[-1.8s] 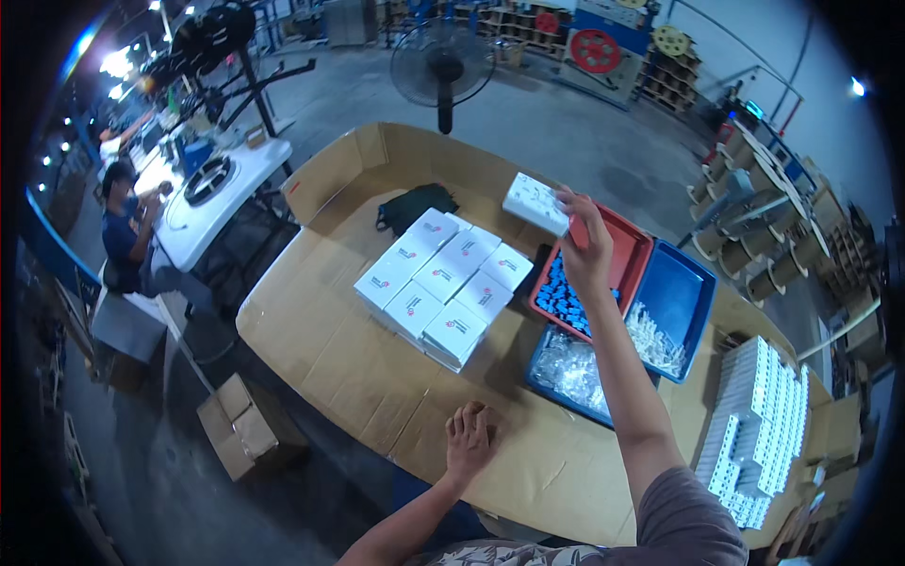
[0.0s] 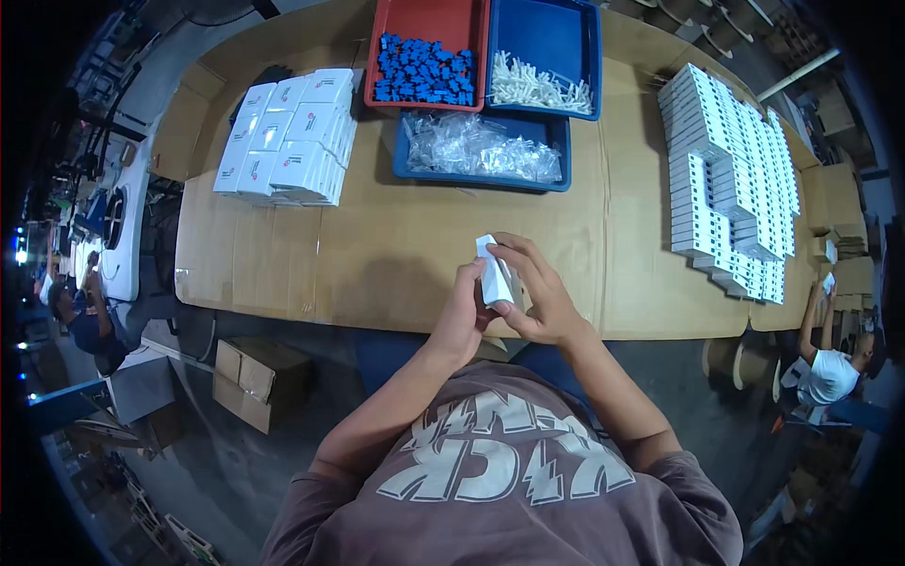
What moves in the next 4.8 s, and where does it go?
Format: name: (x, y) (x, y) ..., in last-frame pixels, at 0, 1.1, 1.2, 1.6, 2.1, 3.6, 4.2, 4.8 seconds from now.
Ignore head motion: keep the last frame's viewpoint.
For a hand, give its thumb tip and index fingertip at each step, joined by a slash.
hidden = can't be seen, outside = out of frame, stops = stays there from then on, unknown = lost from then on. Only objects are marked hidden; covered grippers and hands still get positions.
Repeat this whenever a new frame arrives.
white plastic box base: (491, 272) (483, 269) (483, 270) (480, 270) (473, 267) (465, 274) (462, 275) (462, 284)
left hand: (475, 261)/(501, 260) (479, 264)/(501, 264) (481, 265)/(502, 263) (476, 263)/(498, 257) (474, 264)/(464, 231) (471, 301)/(450, 232) (481, 326)/(453, 233) (460, 310)/(456, 249)
right hand: (497, 308)/(497, 248) (495, 298)/(492, 248) (496, 297)/(492, 248) (497, 299)/(490, 249) (482, 295)/(489, 244) (471, 289)/(469, 248) (452, 291)/(460, 250) (468, 301)/(459, 268)

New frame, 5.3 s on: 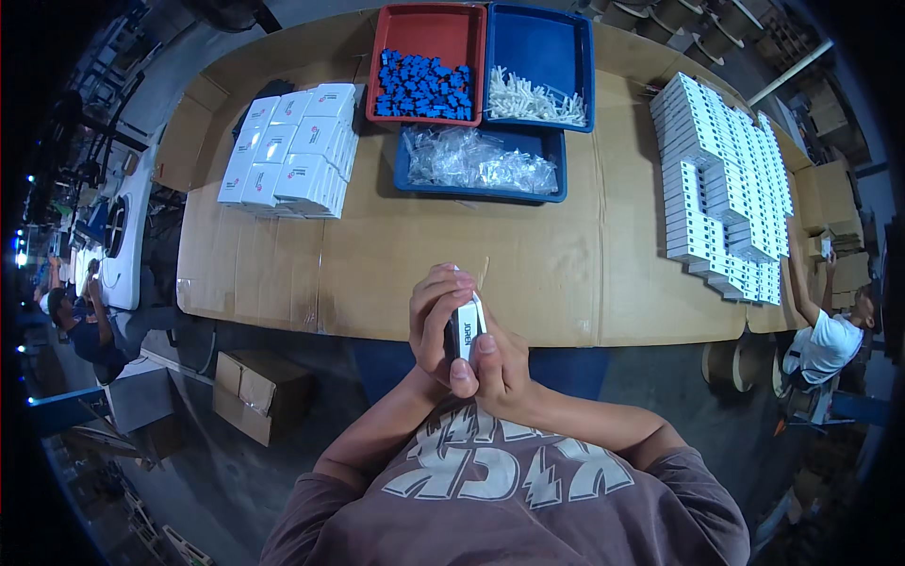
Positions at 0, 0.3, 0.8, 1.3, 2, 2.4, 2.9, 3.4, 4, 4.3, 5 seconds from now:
white plastic box base: (465, 331) (463, 331) (461, 286) (475, 303) (498, 264) (471, 271) (467, 271) (458, 271) (468, 272) (471, 275) (496, 288)
white square box lid: (479, 320) (479, 320) (478, 279) (485, 300) (511, 257) (485, 267) (478, 268) (469, 272) (479, 272) (483, 276) (508, 284)
left hand: (468, 358)/(465, 291) (469, 361)/(460, 285) (430, 259)/(478, 247) (450, 268)/(493, 262) (490, 279)/(489, 246) (468, 263)/(469, 236) (468, 268)/(484, 263) (460, 269)/(476, 268) (471, 270)/(480, 265) (477, 278)/(483, 268) (507, 321)/(474, 245)
right hand: (483, 338)/(471, 287) (488, 336)/(467, 286) (479, 317)/(490, 248) (474, 343)/(476, 271) (527, 298)/(497, 242) (513, 291)/(504, 245) (488, 306)/(488, 265) (480, 309)/(477, 268) (484, 309)/(488, 273) (487, 314)/(492, 277) (523, 276)/(504, 265)

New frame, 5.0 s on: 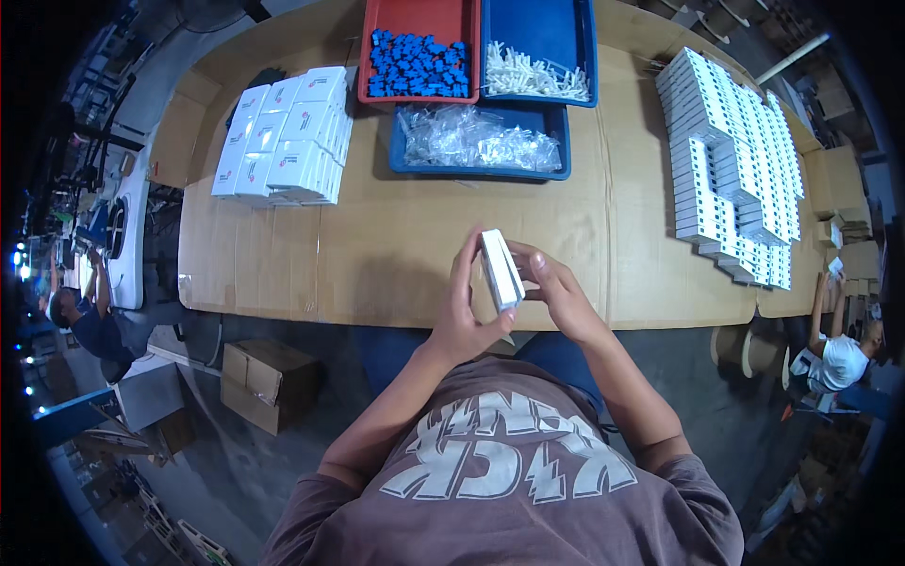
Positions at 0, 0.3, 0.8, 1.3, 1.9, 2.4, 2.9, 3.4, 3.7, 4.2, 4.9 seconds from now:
white plastic box base: (498, 270) (506, 271) (499, 271) (497, 272) (494, 267) (476, 266) (480, 269) (479, 280) (477, 290) (473, 294) (457, 246)
white square box lid: (511, 266) (518, 270) (513, 268) (508, 266) (507, 265) hidden hidden hidden (492, 279) (486, 282) (471, 244)
left hand: (510, 305)/(473, 226) (515, 298)/(490, 226) (499, 280)/(487, 228) (503, 290)/(487, 237) (504, 302)/(480, 233) (482, 308)/(466, 225) (487, 284)/(474, 232) (475, 299)/(473, 242) (476, 311)/(473, 248) (470, 317)/(464, 248) (465, 281)/(445, 214)
right hand: (526, 257)/(506, 246) (515, 259)/(508, 230) (502, 273)/(502, 235) (507, 285)/(503, 245) (530, 266)/(506, 235) (475, 276)/(468, 246) (483, 271)/(465, 257) (491, 288)/(472, 269) (494, 296)/(469, 282) (496, 292)/(470, 316) (493, 271)/(477, 252)

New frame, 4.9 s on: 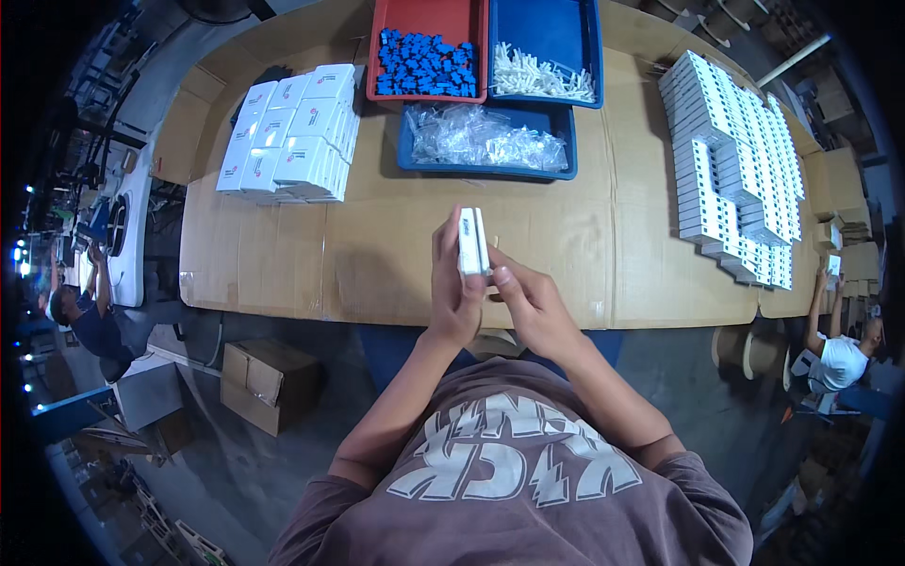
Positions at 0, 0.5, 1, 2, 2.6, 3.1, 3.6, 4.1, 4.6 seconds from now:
white plastic box base: (468, 242) (493, 281) (495, 282) (512, 259) (473, 262) (477, 262) (481, 253) (518, 269) (482, 258)
white square box lid: (482, 241) (505, 279) (508, 279) (524, 253) (487, 256) (489, 256) (493, 249) (532, 265) (496, 258)
left hand: (478, 276)/(456, 211) (473, 248)/(513, 243) (473, 255)/(508, 248) (500, 257)/(503, 237) (459, 246)/(488, 248) (467, 249)/(490, 244) (497, 265)/(455, 217) (523, 307)/(507, 237) (487, 271)/(466, 218)
right hand: (505, 268)/(487, 249) (491, 322)/(490, 245) (506, 315)/(499, 247) (555, 248)/(512, 228) (539, 247)/(522, 254) (519, 259)/(509, 260) (562, 240)/(549, 268) (594, 248)/(553, 259) (502, 309)/(491, 238)

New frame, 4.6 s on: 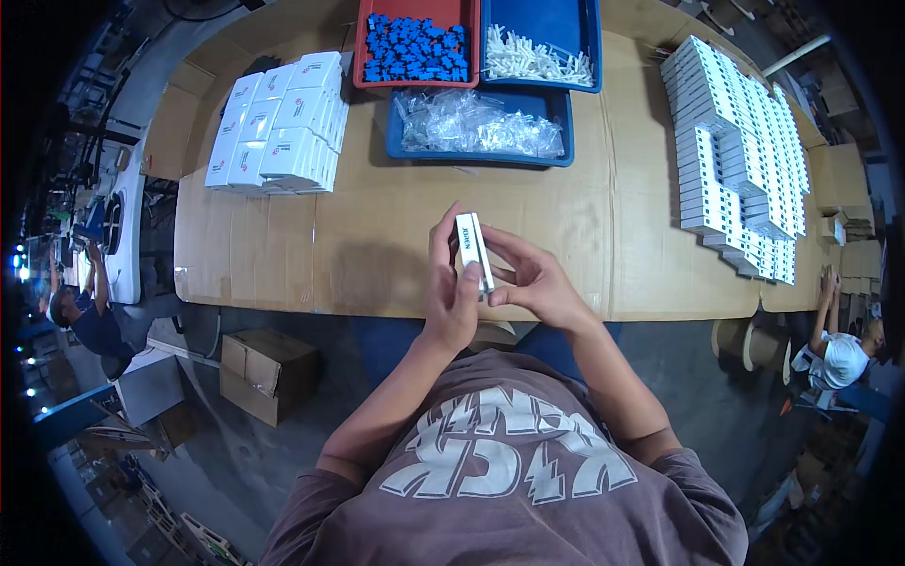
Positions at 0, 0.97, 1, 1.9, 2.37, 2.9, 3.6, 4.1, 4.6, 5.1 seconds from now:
white plastic box base: (470, 252) (441, 266) (443, 265) (465, 277) (457, 268) (459, 263) (457, 267) (461, 274) (466, 266) (478, 285)
white square box lid: (484, 252) (458, 260) (459, 260) (476, 270) (473, 261) (470, 253) (470, 252) (475, 263) (484, 260) (489, 280)
left hand: (473, 266)/(452, 210) (391, 229)/(450, 220) (399, 231)/(455, 224) (440, 252)/(479, 238) (446, 248)/(465, 227) (483, 287)/(448, 223) (468, 287)/(452, 231) (468, 298)/(452, 232) (429, 242)/(480, 229) (453, 252)/(497, 245)
right hand: (490, 305)/(480, 230) (459, 301)/(460, 236) (460, 303)/(461, 239) (474, 301)/(475, 246) (510, 258)/(487, 224) (472, 259)/(462, 239) (463, 266)/(452, 247) (483, 266)/(460, 287) (479, 305)/(489, 230) (481, 322)/(480, 254)

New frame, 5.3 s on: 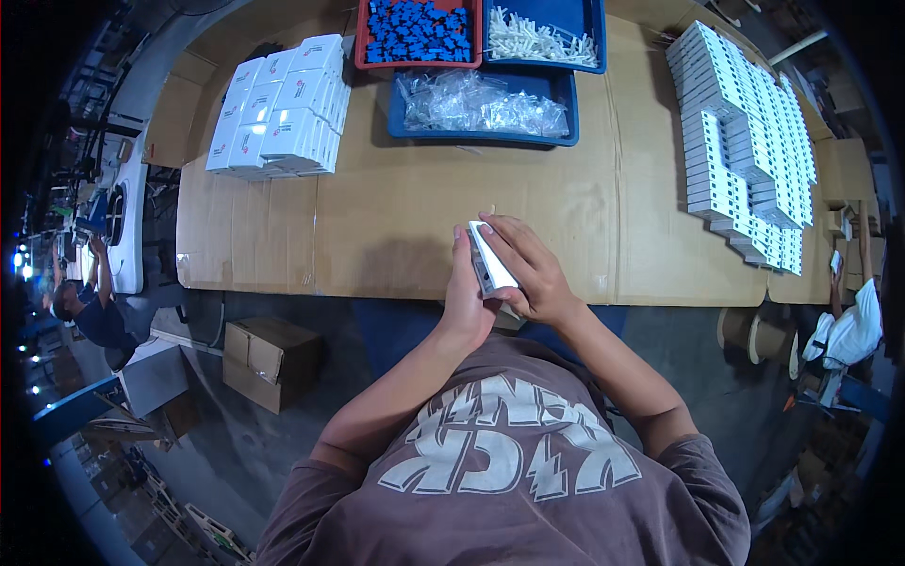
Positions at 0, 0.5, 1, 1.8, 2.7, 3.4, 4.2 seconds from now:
white plastic box base: (482, 262) (491, 265) (502, 256) (468, 241) (461, 234) (465, 241) (465, 241)
white square box lid: (493, 256) (501, 249) (524, 225) (531, 231) (527, 240) stops
small clear plastic bag of parts: hidden hidden hidden hidden hidden (526, 110) (535, 62)
left hand: (455, 232)/(499, 227) (458, 231)/(503, 228) (453, 229)/(501, 224) (460, 264)/(438, 214) (452, 264)/(431, 215) (456, 258)/(428, 221) (447, 253)/(429, 223)
right hand: (488, 298)/(485, 231) (509, 281)/(494, 226) (559, 256)/(519, 198) (544, 234)/(545, 205) (535, 263)/(531, 220) (526, 121)/(523, 110) (561, 73)/(547, 67)

